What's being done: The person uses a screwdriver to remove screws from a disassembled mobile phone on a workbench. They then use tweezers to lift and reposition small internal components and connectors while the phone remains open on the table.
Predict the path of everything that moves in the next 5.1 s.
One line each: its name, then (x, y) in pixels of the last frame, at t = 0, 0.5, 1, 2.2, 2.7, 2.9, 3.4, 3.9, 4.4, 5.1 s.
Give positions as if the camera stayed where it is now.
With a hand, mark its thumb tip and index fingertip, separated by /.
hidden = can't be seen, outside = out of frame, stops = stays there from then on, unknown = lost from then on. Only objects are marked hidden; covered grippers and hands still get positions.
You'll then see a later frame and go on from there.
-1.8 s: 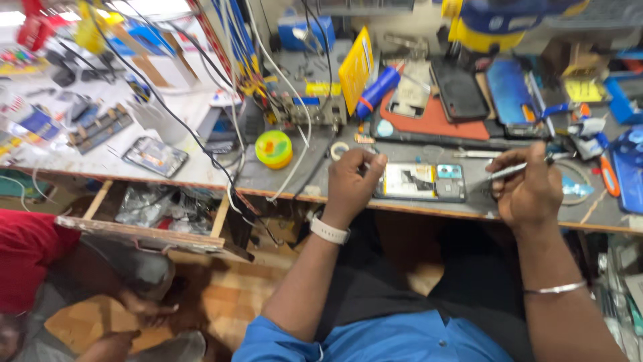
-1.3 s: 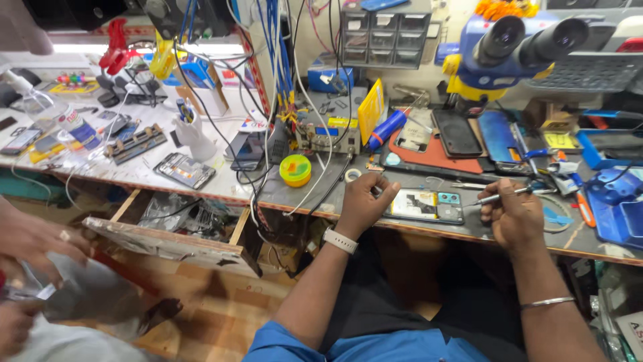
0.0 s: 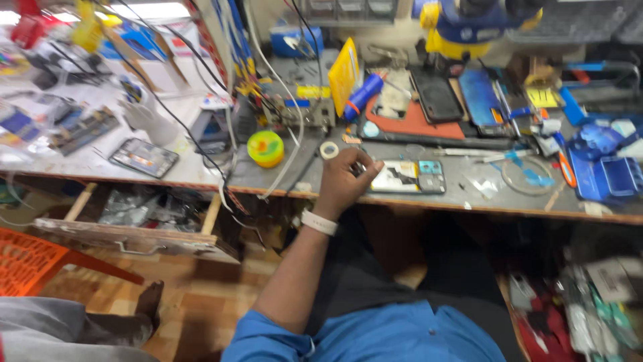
silver precision screwdriver: hidden hidden (600, 177) (474, 173) (476, 171) (476, 171) (477, 169) (466, 166) (463, 158) (466, 159)

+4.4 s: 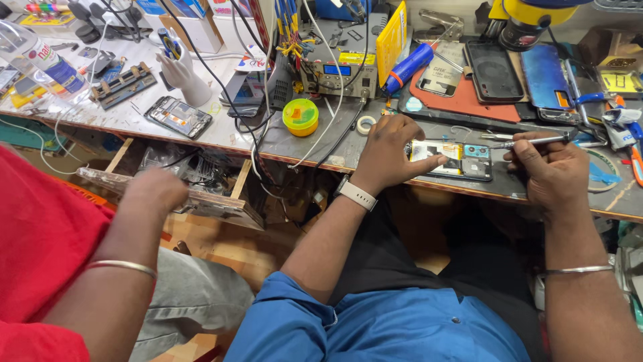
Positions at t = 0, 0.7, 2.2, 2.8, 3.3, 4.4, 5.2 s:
silver precision screwdriver: (532, 142) (536, 143) (598, 125) (613, 154) (635, 166) (641, 176) (546, 153)
left hand: (445, 162)/(419, 142) (448, 163)/(424, 135) (445, 179)/(428, 145) (445, 187)/(431, 147) (443, 185)/(430, 147) (441, 186)/(430, 148) (440, 189)/(431, 142)
right hand: (516, 134)/(517, 129) (525, 131)/(559, 104) (595, 112)/(611, 109) (619, 157)/(620, 158) (635, 168)/outside outside (547, 157)/(551, 154)

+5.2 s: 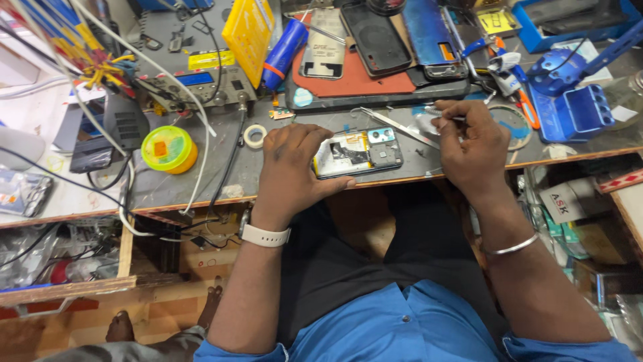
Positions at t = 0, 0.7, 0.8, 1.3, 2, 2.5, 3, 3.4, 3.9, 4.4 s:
silver precision screwdriver: (445, 115) (446, 110) (445, 110) (440, 110) (382, 114) (376, 112) (371, 110) (366, 108) (443, 86) (427, 121)
left hand: (354, 186)/(329, 136) (360, 185)/(333, 126) (359, 183)/(333, 129) (359, 176)/(339, 131) (357, 177)/(340, 130) (357, 173)/(339, 128) (357, 168)/(331, 121) (358, 169)/(334, 121) stops
right hand: (447, 118)/(450, 115) (444, 102)/(450, 94) (444, 100)/(448, 92) (440, 101)/(445, 92) (372, 126)/(358, 95) (363, 133)/(336, 111) (371, 133)/(350, 114) (373, 138)/(356, 120) (427, 78)/(419, 76) (451, 68)/(432, 76)

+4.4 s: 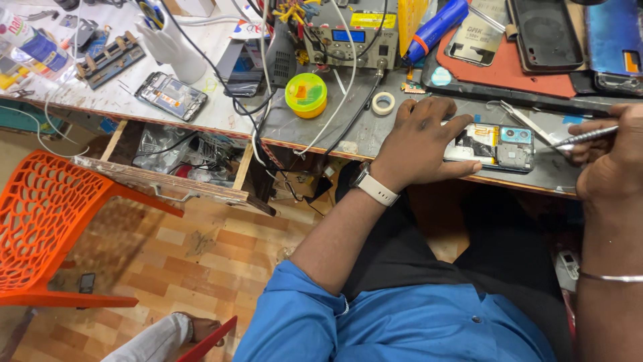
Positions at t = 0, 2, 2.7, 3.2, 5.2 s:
silver precision screwdriver: (581, 138) (569, 131) (601, 130) (540, 126) hidden
round gray magnet with screws and bits: hidden (162, 107) (370, 91) (460, 104) (474, 56)
left hand: (479, 168)/(469, 116) (208, 117)/(80, 86) (382, 138)/(343, 62) (466, 136)/(424, 75) (496, 86)/(464, 12)
right hand: outside/(608, 89) (601, 94)/(579, 94) (638, 98)/(625, 94) (485, 143)/(504, 94) outside

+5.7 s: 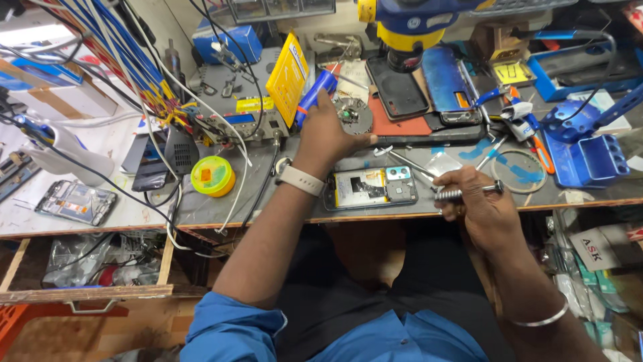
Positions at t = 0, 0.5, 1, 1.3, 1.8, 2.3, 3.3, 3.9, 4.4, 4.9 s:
silver precision screwdriver: (467, 191) (463, 159) (407, 120) (395, 120) (409, 117) (411, 116) (386, 147) (398, 144) (433, 148) (434, 148)
left hand: (376, 141)/(323, 91) (329, 159)/(324, 157) (341, 171)/(333, 165) (341, 172)/(333, 166) (342, 172)/(333, 167) (342, 172)/(333, 168) (343, 172)/(340, 167) (340, 169)/(341, 162) (354, 187)/(354, 181) (356, 191)/(359, 185)
right hand: (468, 172)/(442, 186) (448, 160)/(449, 150) (393, 128)/(418, 101) (384, 129)/(404, 99) (398, 122)/(422, 97) (399, 121)/(423, 97) (375, 156)/(394, 124) (386, 154)/(408, 123) (418, 155)/(443, 125) (419, 157)/(441, 124)

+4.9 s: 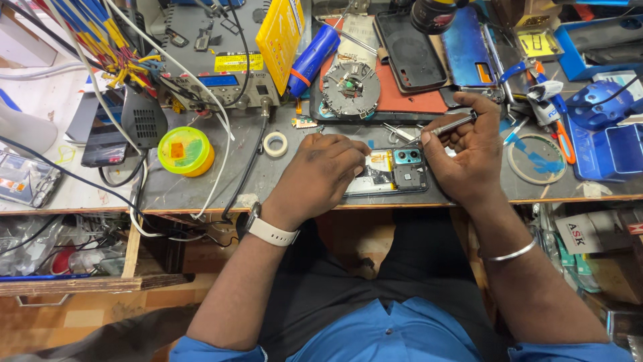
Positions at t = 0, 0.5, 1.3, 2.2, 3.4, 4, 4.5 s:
silver precision screwdriver: (447, 127) (415, 128) (404, 129) (409, 145) (463, 131) (464, 142) (435, 148)
left hand: (357, 173)/(361, 166) (358, 172)/(364, 161) (358, 170)/(363, 158) (354, 162)/(354, 155) (370, 205)/(364, 147) (371, 198)/(371, 143) (372, 198)/(371, 146)
right hand: (428, 135)/(458, 98) (408, 141)/(410, 102) (400, 134)/(403, 112) (397, 150)/(424, 126) (446, 135)/(481, 108) (447, 147)/(474, 115) (424, 156)/(439, 123)

